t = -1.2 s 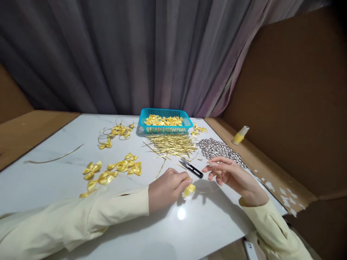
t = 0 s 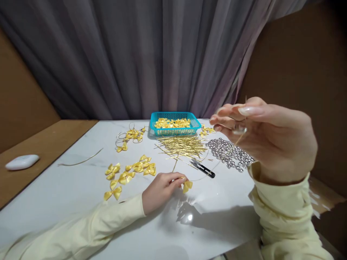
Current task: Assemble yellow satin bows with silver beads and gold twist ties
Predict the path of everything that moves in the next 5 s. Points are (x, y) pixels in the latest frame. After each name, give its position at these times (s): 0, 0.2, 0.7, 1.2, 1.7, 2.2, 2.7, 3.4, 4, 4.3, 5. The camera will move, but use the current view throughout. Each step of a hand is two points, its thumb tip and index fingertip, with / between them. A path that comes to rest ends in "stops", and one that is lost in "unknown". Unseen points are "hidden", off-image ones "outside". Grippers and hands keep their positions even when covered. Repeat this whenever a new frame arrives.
yellow satin bow: (187, 186) (185, 188) (186, 185) (185, 176) (184, 174) (184, 177) (182, 177) (182, 178) (183, 179) (183, 179) (183, 182)
silver bead: (239, 130) (203, 176) (204, 185) (205, 198) (172, 188) hidden hidden (175, 187) (181, 184) (184, 183) hidden
thin gold cord: (222, 160) (222, 159) (209, 164) (211, 184) (176, 168) (175, 170) (177, 158) (190, 161) (195, 152) (196, 152) (200, 151)
left hand: (184, 179)/(189, 185) (184, 180)/(186, 187) (184, 178)/(186, 186) (183, 171)/(186, 176) (181, 168)/(183, 177) (182, 170)/(181, 181) (182, 170)/(180, 180) (182, 170)/(181, 180) (184, 174)/(185, 179) (187, 183)/(187, 178) (188, 186)/(185, 183)
right hand: (238, 116)/(255, 120) (237, 116)/(245, 121) (228, 123)/(241, 131) (223, 142)/(227, 148) (169, 140)/(170, 143) (169, 144)/(169, 148) (190, 128)/(192, 133) (200, 117)/(200, 120) (205, 114)/(205, 115) (205, 113)/(206, 114) (213, 105)/(216, 108)

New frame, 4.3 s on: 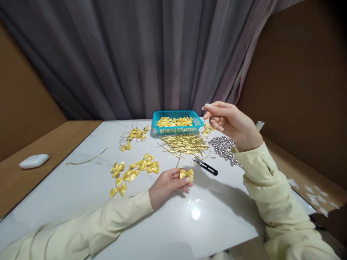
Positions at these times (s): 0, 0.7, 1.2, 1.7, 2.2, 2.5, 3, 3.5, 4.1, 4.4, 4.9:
yellow satin bow: (187, 175) (187, 178) (189, 181) (191, 182) (190, 184) (191, 187) (189, 185) (190, 187) (191, 191) (190, 188) (189, 185)
silver bead: (188, 179) hidden hidden hidden (186, 185) (187, 189) (186, 189) hidden hidden hidden hidden
thin gold cord: (200, 148) (203, 147) (204, 150) (204, 154) (208, 159) (211, 164) (209, 162) (211, 162) (211, 162) (210, 167) hidden
left hand: (191, 179)/(190, 175) (192, 182)/(189, 179) (195, 185)/(192, 187) (194, 186)/(192, 186) (188, 180)/(187, 187) (190, 181)/(189, 190) (190, 183)/(187, 191) (192, 190)/(189, 196) (192, 195)/(192, 196) (192, 191)/(190, 193) (194, 189)/(192, 190)
right hand: (208, 109)/(209, 110) (216, 101)/(218, 104) (217, 102)/(219, 105) (215, 106)/(214, 109) (215, 126)/(214, 130) (218, 133)/(216, 137) (221, 139)/(218, 137) (221, 138)/(222, 138) (219, 139)/(220, 139) (217, 147)/(217, 148) (196, 192)/(194, 194)

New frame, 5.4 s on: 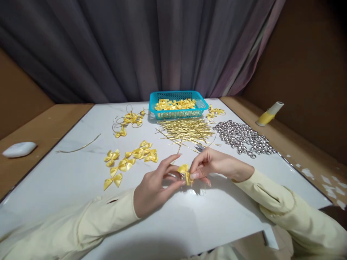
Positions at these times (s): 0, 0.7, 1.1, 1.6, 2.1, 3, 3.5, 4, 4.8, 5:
yellow satin bow: (185, 173) (189, 183) (187, 178) (186, 182) (187, 183) (189, 184) (188, 180) (189, 182) (190, 197) (191, 199)
silver bead: (183, 176) (183, 186) (181, 183) (181, 186) (182, 184) hidden hidden hidden (185, 201) (186, 205)
thin gold cord: hidden hidden (206, 169) (207, 156) (208, 153) (215, 157) (212, 181) (212, 181) (214, 161) (215, 161)
left hand: (185, 184)/(180, 157) (191, 174)/(189, 177) (188, 170)/(185, 174) (187, 173)/(183, 178) (189, 173)/(184, 179) (190, 188)/(186, 184) (190, 187)/(186, 177) (192, 187)/(187, 176) (194, 197)/(188, 194) (193, 203)/(188, 197)
right hand: (193, 179)/(190, 181) (197, 181)/(194, 181) (208, 151)/(208, 153) (222, 125)/(222, 127) (225, 120)/(224, 120) (222, 135)/(221, 135) (194, 181)/(193, 182) (194, 182)/(193, 182) (209, 140)/(209, 143) (211, 138)/(212, 141)

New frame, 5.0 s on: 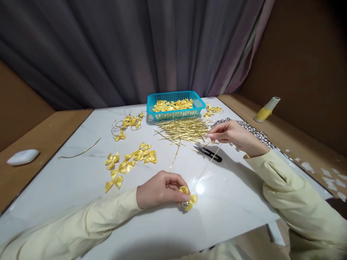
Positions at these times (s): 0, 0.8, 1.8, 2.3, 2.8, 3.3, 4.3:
yellow satin bow: (189, 198) (190, 194) (188, 192) (186, 185) stops
thin gold cord: (212, 160) (212, 158) (214, 156) (221, 165) (222, 170) (199, 174) (193, 175)
left hand: (191, 201)/(187, 195) (192, 202)/(189, 193) (190, 199)/(186, 192) (188, 190)/(186, 186) (188, 188)/(183, 182) (190, 189)/(184, 183) (190, 191)/(183, 183)
right hand: (207, 137)/(209, 139) (207, 137)/(208, 139) (212, 137)/(212, 139) (234, 148)/(238, 151) (247, 153)/(246, 159) unknown

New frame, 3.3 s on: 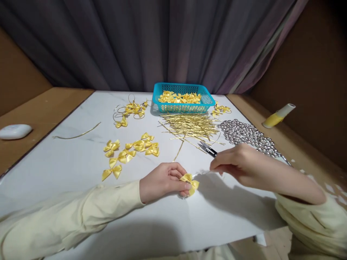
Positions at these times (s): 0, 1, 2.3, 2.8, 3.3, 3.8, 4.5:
thin gold cord: (206, 173) (199, 174) (197, 175) (197, 175) (209, 188) stops
left hand: (195, 188)/(188, 180) (195, 189)/(187, 180) (196, 190)/(188, 181) (197, 190)/(188, 181) (196, 191)/(188, 181) (195, 188)/(189, 179) (196, 181)/(191, 180)

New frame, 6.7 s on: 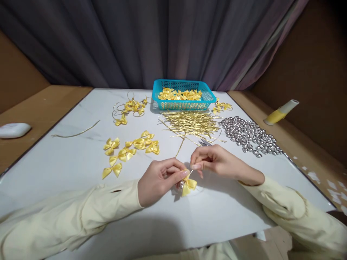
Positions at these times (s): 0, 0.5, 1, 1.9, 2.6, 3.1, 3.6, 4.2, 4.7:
yellow satin bow: (189, 186) (189, 183) (187, 189) (189, 182) (188, 174) (189, 174) (188, 175) (188, 179) (189, 179)
silver bead: (181, 185) (182, 184) (181, 188) (178, 193) hidden hidden hidden hidden (179, 197)
thin gold cord: (191, 173) (191, 170) (189, 173) hidden hidden (203, 183) (205, 178) (203, 179) (198, 183)
left hand: (191, 173)/(187, 177) (190, 173)/(186, 176) (188, 178)/(186, 181) (188, 172)/(186, 175) (191, 171)/(191, 178) (189, 170)/(190, 179) (190, 171)/(189, 182) stops
right hand: (193, 168)/(195, 171) (191, 165)/(199, 169) (192, 168)/(198, 174) (186, 172)/(193, 177) (188, 166)/(195, 170) (188, 164)/(197, 167) (191, 160)/(200, 164) (189, 165)/(200, 168) (187, 172)/(196, 173)

